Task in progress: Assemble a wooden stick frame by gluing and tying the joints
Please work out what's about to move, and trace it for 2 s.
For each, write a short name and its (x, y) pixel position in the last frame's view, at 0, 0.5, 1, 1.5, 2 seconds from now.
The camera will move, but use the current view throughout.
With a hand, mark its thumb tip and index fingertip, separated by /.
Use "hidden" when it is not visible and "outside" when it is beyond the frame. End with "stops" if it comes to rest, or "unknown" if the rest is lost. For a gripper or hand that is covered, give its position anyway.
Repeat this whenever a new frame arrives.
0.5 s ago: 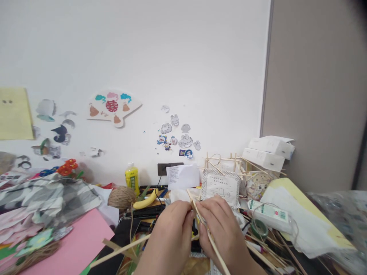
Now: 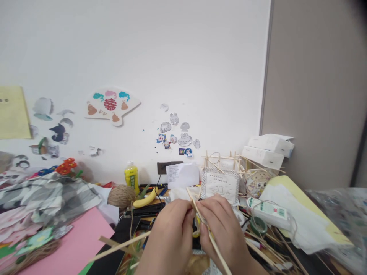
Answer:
left hand: (190, 210)/(193, 223) (191, 210)/(193, 223) (193, 211)/(192, 228) (190, 209)/(196, 218) (188, 203)/(195, 207)
right hand: (207, 218)/(193, 207) (206, 219)/(193, 207) (206, 222)/(193, 208) (208, 212)/(196, 202) (203, 210)/(195, 199)

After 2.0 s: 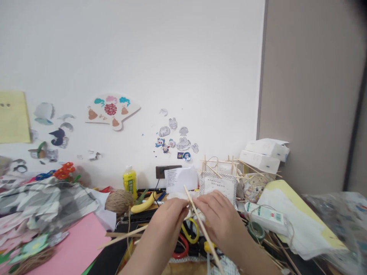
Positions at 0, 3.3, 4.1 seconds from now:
wooden stick frame: (194, 209) (176, 172) (170, 169)
left hand: (185, 207)/(192, 211) (127, 185)/(130, 174) (120, 185)/(122, 173)

